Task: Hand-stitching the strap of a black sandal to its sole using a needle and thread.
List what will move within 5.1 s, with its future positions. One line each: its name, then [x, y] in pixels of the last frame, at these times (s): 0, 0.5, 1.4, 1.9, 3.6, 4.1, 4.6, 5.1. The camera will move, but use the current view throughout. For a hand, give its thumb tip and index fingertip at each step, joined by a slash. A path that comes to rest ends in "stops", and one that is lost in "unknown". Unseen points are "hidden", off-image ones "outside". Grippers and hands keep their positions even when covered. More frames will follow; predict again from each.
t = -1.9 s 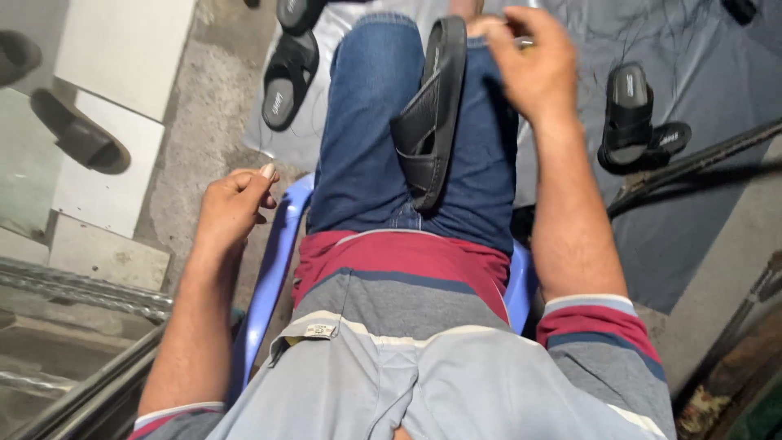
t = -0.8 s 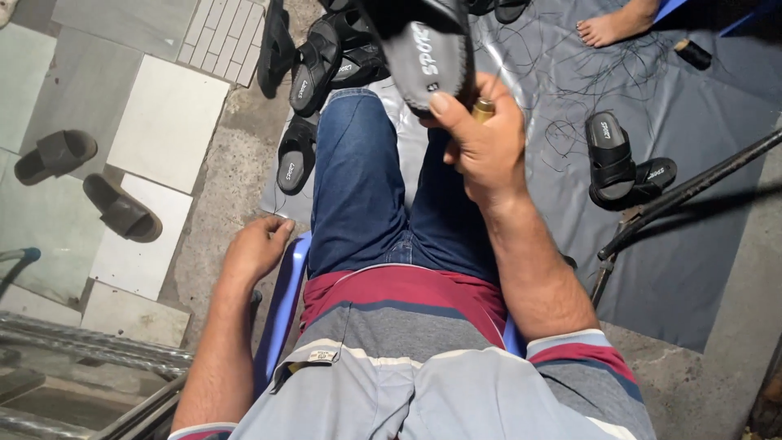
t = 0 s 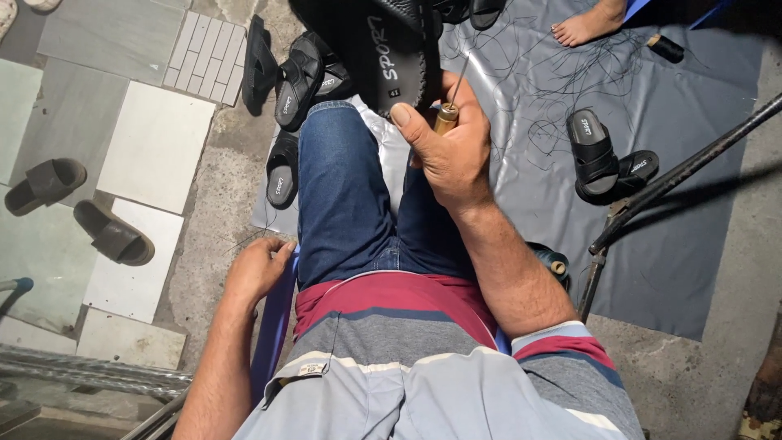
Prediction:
black cross-strap SPORT sandal: [376, 46] [408, 148] [359, 137] [394, 180] hidden [395, 138] [383, 170] [375, 174]
stitching awl with brass collar: [447, 116] [507, 124] [429, 169] [425, 153] hidden [489, 65] [425, 105] [389, 123]
left hand: [293, 242]/[288, 249] [349, 232]/[326, 178] [349, 143]/[350, 137] [378, 205]/[382, 189] [377, 215]/[365, 194] [340, 211]/[341, 211] [376, 247]/[380, 214] [393, 241]/[381, 245]
right hand: [398, 109]/[417, 86] [465, 139]/[462, 120] [394, 169]/[389, 147] [388, 158]/[406, 113] unknown

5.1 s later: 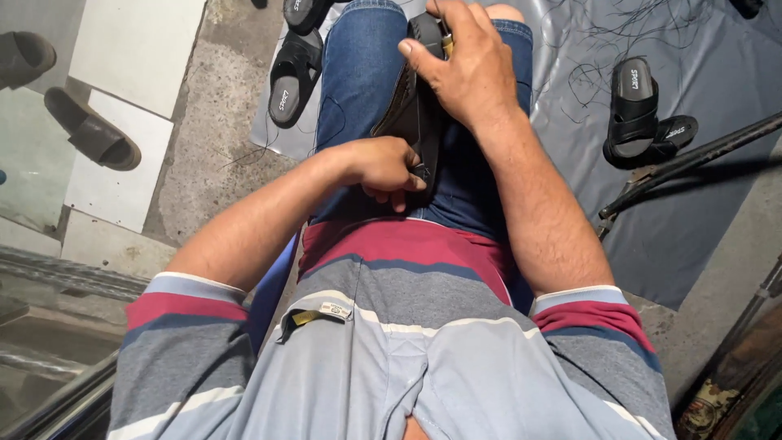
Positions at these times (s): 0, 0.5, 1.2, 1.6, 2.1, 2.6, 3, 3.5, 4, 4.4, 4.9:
black cross-strap SPORT sandal: [415, 108] [425, 105] [422, 109] [423, 108] [405, 105] [422, 52] [427, 27] [431, 87] [427, 122] [424, 141] [416, 151]
stitching awl with brass collar: [447, 44] [460, 40] [452, 46] [452, 50] [452, 65] [536, 148] [545, 136] [547, 114] [532, 145] [531, 162] [526, 175]
left hand: [423, 189]/[410, 191] [423, 162]/[412, 164] [422, 173]/[411, 181] [418, 168]/[416, 173] [426, 177]/[420, 186] [445, 88]/[457, 88] [426, 29]/[438, 42] [425, 73]/[444, 91] [418, 125]/[440, 136] [422, 152]/[408, 176] [419, 167]/[405, 187]
right hand: [406, 49]/[428, 13] [422, 37]/[442, 10] [414, 42]/[434, 16] [414, 43]/[434, 13] [417, 54]/[422, 20] [500, 143]/[538, 88] [508, 113]/[542, 87] [517, 106]/[552, 51] [485, 120]/[508, 84] [481, 152]/[492, 122] [479, 169]/[485, 141]

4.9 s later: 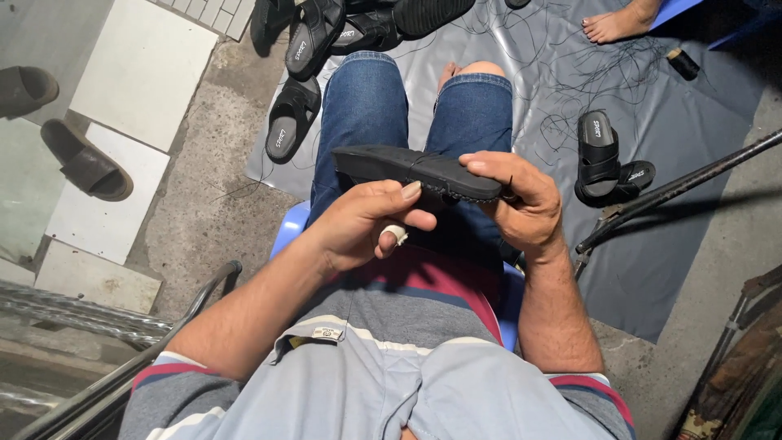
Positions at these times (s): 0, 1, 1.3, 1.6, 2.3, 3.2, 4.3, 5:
black cross-strap SPORT sandal: [415, 175] [414, 177] [410, 177] [412, 176] [420, 179] [434, 186] [418, 143] [418, 139]
stitching awl with brass collar: [511, 196] hidden hidden hidden [515, 198] [521, 209] [466, 228] [453, 217]
left hand: [418, 188]/[405, 207] [419, 205]/[412, 205] [409, 200]/[396, 214] [406, 197]/[399, 206] [331, 170]/[324, 170] [407, 206]/[398, 175] [419, 187]/[419, 180] [410, 219]/[404, 195]
right hand: [470, 190]/[475, 166] [466, 195]/[470, 169] [463, 197]/[464, 170] [466, 194]/[468, 168] [475, 191]/[480, 168] [481, 201]/[490, 171] [436, 221]/[440, 200] [430, 219]/[430, 208]

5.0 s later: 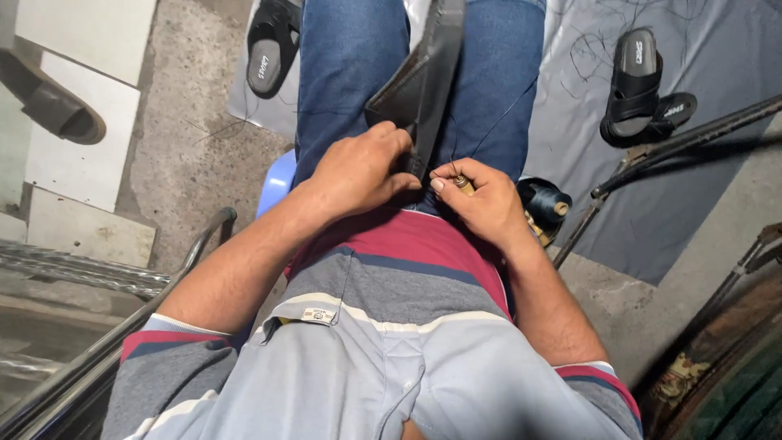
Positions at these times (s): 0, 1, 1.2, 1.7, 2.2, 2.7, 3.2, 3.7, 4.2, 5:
stitching awl with brass collar: [463, 183] [452, 159] [450, 153] [439, 144] [439, 145] [441, 145] hidden hidden hidden hidden
left hand: [412, 186]/[406, 155] [426, 177]/[424, 127] [426, 172]/[424, 127] [425, 168]/[422, 126] [425, 166]/[422, 122] [430, 168]/[428, 126] [441, 168]/[437, 126] [434, 164]/[429, 121] [427, 165]/[425, 121] [379, 142]/[380, 129]
right hand: [435, 184]/[436, 171] [519, 168]/[505, 142] [464, 168]/[452, 151] [462, 150]/[447, 143] [468, 148]/[447, 143] [472, 153]/[450, 143] [474, 153]/[452, 141] [463, 148]/[445, 139] [454, 144]/[442, 136] [449, 144]/[444, 140]

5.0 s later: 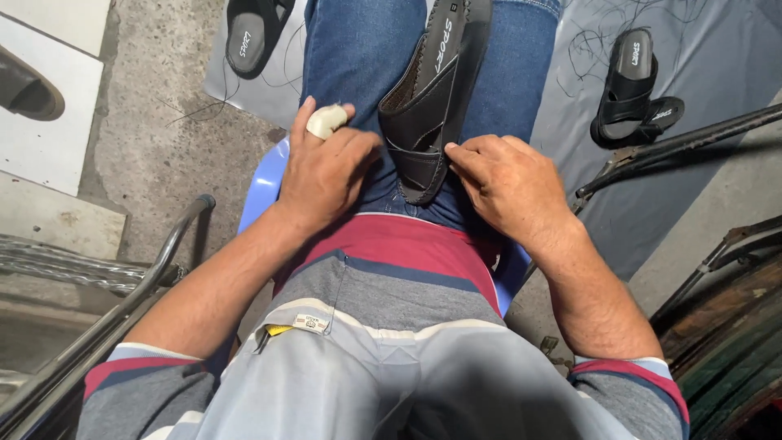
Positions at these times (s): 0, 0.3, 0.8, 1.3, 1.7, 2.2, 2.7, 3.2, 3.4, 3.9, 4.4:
stitching awl with brass collar: hidden hidden [441, 148] hidden hidden hidden hidden [457, 172] [488, 172] [470, 179] [476, 173]
left hand: [378, 152]/[380, 138] [366, 183]/[367, 178] [430, 155]/[440, 138] [419, 146]/[428, 127] [418, 139]/[421, 116] [417, 145]/[428, 122] [417, 144]/[449, 116] [443, 165]/[455, 155] [440, 158]/[447, 153] [426, 182]/[433, 177] [402, 189]/[417, 180]
right hand: [453, 158]/[448, 153] [451, 156]/[447, 151] [454, 163]/[447, 153] [451, 164]/[446, 154] [451, 166]/[448, 146] [447, 164]/[445, 147] [521, 176]/[502, 141] [487, 199]/[468, 164] [463, 162]/[456, 143] [451, 173]/[454, 168] outside

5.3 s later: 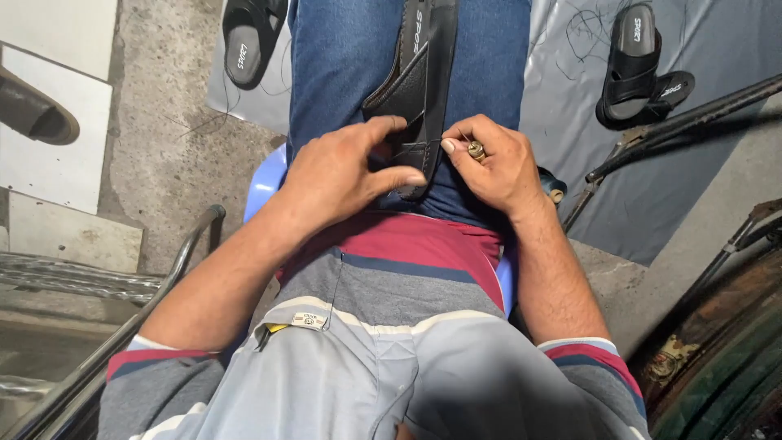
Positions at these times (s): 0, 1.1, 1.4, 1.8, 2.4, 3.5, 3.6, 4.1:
stitching awl with brass collar: [475, 150] [453, 144] [446, 142] [434, 138] [434, 136] hidden hidden hidden
left hand: [417, 181]/[405, 123] [5, 97]/[5, 82] [348, 137]/[344, 110] [421, 162]/[420, 141] [417, 152]/[418, 145] [420, 153]/[420, 153] [421, 152]/[421, 151] [385, 181]/[382, 177]
right hand: [449, 142]/[449, 140] [528, 122]/[510, 94] [469, 153]/[446, 138] [465, 143]/[443, 133] [469, 140]/[444, 135] [458, 140]/[440, 136] stops

